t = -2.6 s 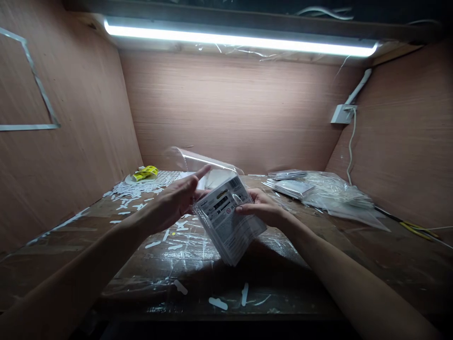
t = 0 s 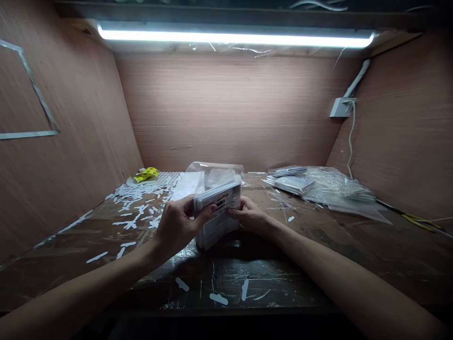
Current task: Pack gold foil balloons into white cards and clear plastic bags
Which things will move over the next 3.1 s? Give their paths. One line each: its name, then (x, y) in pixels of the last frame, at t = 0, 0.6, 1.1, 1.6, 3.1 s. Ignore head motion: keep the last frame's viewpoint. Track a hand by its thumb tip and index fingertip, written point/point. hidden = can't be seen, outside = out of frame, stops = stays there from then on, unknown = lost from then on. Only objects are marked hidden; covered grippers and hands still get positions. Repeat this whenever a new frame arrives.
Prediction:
stack of white printed cards: (218, 214) (219, 216) (213, 221) (213, 221) (217, 225)
left hand: (214, 208)/(203, 216) (211, 211)/(207, 213) (211, 218)/(204, 216) (212, 219)/(205, 215) (223, 225)/(216, 214)

